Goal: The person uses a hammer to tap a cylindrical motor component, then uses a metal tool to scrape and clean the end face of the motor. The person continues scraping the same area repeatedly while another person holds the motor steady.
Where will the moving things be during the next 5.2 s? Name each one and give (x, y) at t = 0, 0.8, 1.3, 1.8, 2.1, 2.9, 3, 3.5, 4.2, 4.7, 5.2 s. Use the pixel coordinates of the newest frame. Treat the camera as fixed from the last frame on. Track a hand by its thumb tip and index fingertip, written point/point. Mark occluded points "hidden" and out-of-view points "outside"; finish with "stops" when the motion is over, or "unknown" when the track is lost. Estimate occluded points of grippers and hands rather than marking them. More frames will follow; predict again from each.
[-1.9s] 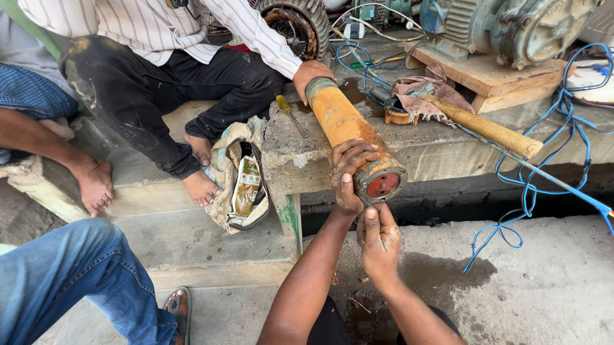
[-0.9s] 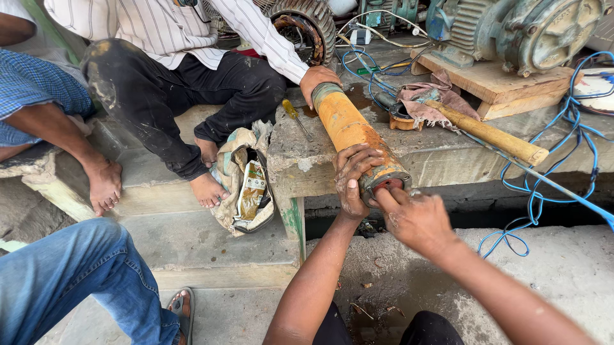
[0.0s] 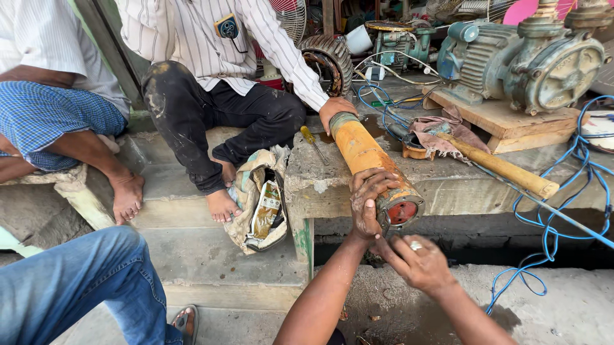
L-shaped metal hex key: (386, 233) hidden hidden (377, 238) (379, 234) hidden hidden hidden hidden hidden (405, 209)
left hand: (373, 197)/(396, 184) (368, 198)/(391, 177) (370, 200)/(395, 187) (368, 203)/(391, 188) (368, 200)/(392, 186) (374, 190)/(387, 179) (392, 193)/(396, 183) (394, 195)/(395, 181) (383, 191)/(406, 178) (379, 194)/(404, 182) (384, 192)/(413, 187)
right hand: (390, 254)/(378, 237) (385, 179)/(390, 161) (419, 218)/(412, 197) (377, 235)/(374, 246) (365, 245)/(376, 249) (354, 232)/(349, 226) (357, 210)/(353, 200) (390, 214)/(371, 202) (423, 198)/(425, 186) (415, 203)/(413, 197) (412, 207)/(431, 201)

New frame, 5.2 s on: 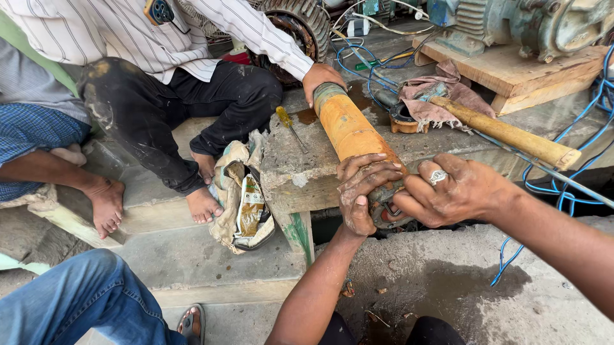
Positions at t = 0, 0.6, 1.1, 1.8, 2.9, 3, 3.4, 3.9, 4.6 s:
L-shaped metal hex key: (391, 205) (408, 200) (421, 196) (422, 197) (415, 198) (415, 197) (415, 199) (413, 197) (414, 203)
left hand: (362, 192)/(400, 177) (357, 193)/(387, 174) (356, 193)/(379, 174) (371, 193)/(378, 175) (387, 194)/(396, 178) (386, 193)/(398, 178) (384, 190)/(401, 177) (369, 196)/(394, 178) (358, 198)/(385, 179)
right hand: (401, 202)/(422, 194) (416, 204)/(414, 190) (432, 209)/(442, 187) (439, 191)/(434, 182) (413, 198)/(428, 204) (413, 198)/(425, 205) (419, 199)/(414, 211) (417, 200)/(409, 213) (414, 207)/(417, 219)

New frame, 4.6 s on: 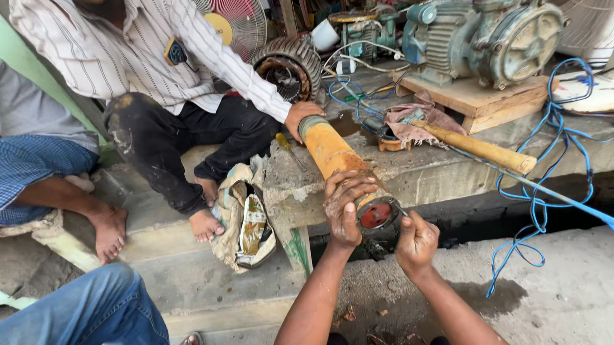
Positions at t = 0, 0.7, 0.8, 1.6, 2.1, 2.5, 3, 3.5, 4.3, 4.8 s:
L-shaped metal hex key: (403, 212) hidden hidden hidden hidden hidden hidden hidden (409, 258) (404, 261)
left hand: (353, 201)/(375, 187) (356, 191)/(377, 191) (355, 186)/(377, 190) (354, 184)/(379, 196) (354, 184)/(378, 197) (355, 184)/(376, 197) (356, 189)/(375, 199) (358, 178)/(377, 192) (354, 176)/(374, 187) (357, 176)/(377, 186)
right hand: (403, 214)/(408, 227) (349, 104)/(342, 93) (352, 108)/(349, 102) (336, 111)/(338, 110) (353, 109)/(353, 103) (356, 114)/(358, 110) (357, 111)/(359, 103) (323, 97)/(322, 92) (382, 240)/(388, 234) (381, 235)/(391, 232)

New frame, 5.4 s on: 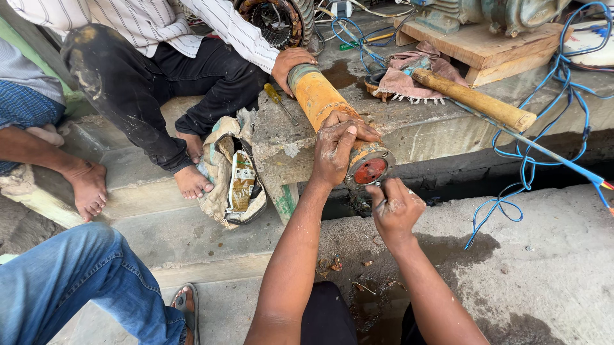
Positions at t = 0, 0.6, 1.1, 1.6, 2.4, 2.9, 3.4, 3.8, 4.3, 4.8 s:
L-shaped metal hex key: (381, 188) (379, 191) (416, 217) (382, 189) (363, 201) (375, 184) (386, 192) (366, 202) (392, 190) (359, 199)
right hand: (371, 183)/(384, 194) (371, 190)/(388, 197) (400, 208)/(404, 205) (383, 193)/(384, 190) (368, 196)/(374, 188) (362, 185)/(382, 194) (398, 193)/(400, 185) (341, 219)/(363, 215) (416, 176)/(423, 183) (348, 201)/(365, 206)

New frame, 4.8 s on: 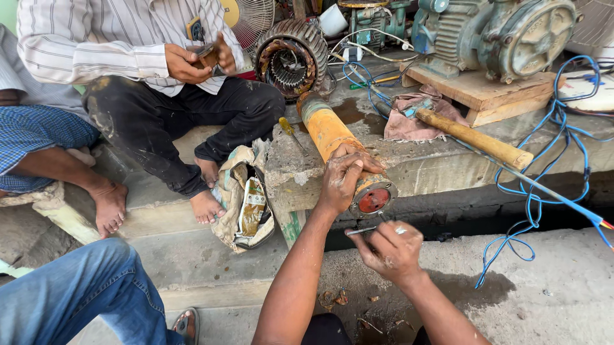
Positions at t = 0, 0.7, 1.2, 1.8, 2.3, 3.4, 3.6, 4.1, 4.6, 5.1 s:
L-shaped metal hex key: (365, 229) (375, 235) (400, 219) (378, 230) (397, 215) hidden hidden (395, 225) (368, 228) (363, 232)
right hand: (354, 230)/(371, 236) (355, 254)/(367, 250) (419, 192)/(422, 191) (357, 252)/(359, 242) (404, 184)/(408, 181) (376, 194)/(373, 196) (394, 181)/(402, 182) (397, 228)/(416, 232) (372, 227)/(355, 225) (357, 234)/(376, 222)

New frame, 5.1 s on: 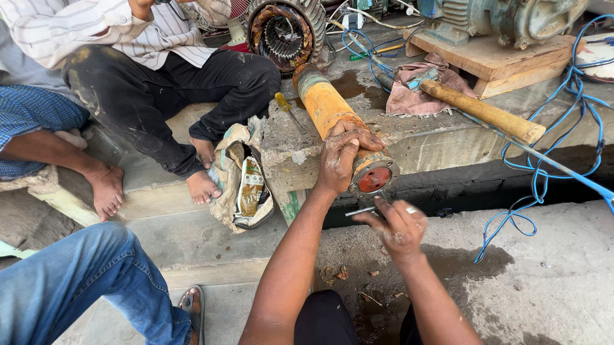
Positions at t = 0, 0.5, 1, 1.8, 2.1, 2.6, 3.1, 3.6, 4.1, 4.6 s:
L-shaped metal hex key: (363, 211) hidden hidden (368, 212) (367, 214) (363, 212) (356, 213) (399, 199) (374, 209) (366, 206)
right hand: (356, 213)/(376, 200) (379, 191)/(364, 177) (400, 199)/(409, 177) (376, 203)/(374, 199) (368, 205)/(373, 198) (363, 216)/(376, 202) (353, 214)/(366, 198) (419, 180)/(426, 186) (370, 214)/(344, 228) (370, 204)/(387, 202)

